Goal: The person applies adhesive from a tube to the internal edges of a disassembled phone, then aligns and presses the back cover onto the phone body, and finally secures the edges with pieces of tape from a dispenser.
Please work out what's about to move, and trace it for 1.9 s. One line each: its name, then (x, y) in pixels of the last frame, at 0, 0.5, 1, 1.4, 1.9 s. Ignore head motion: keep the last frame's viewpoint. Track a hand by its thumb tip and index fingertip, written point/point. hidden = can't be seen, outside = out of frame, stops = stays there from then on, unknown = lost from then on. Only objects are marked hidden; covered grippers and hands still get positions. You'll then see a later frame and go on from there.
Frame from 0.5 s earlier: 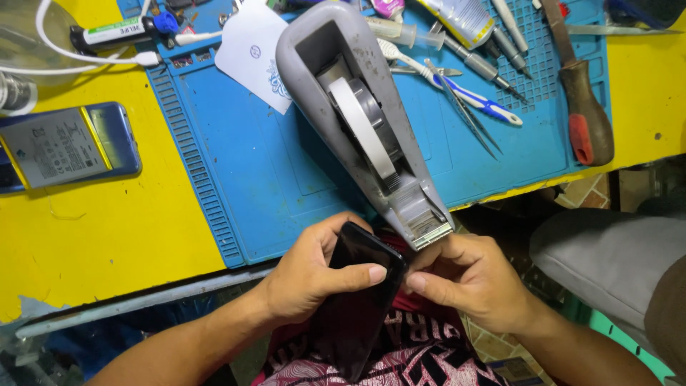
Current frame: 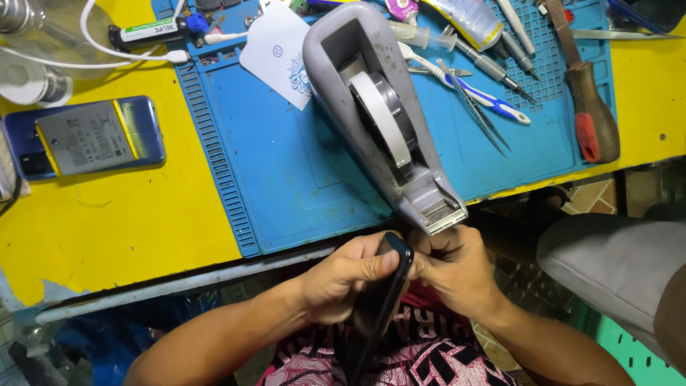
black smartphone: (377, 303) (334, 275) (314, 241) (319, 220) (332, 220)
clear tape strip: hidden (429, 214) (432, 238) (443, 239) (453, 241)
left hand: (397, 260)/(407, 265) (321, 232)/(337, 207) (296, 203)/(318, 198) (309, 215)/(316, 197) (345, 242)/(336, 180)
right hand: (397, 258)/(415, 276) (454, 245)/(447, 191) (445, 247)/(449, 241) (452, 240)/(458, 238) (460, 254)/(463, 253)

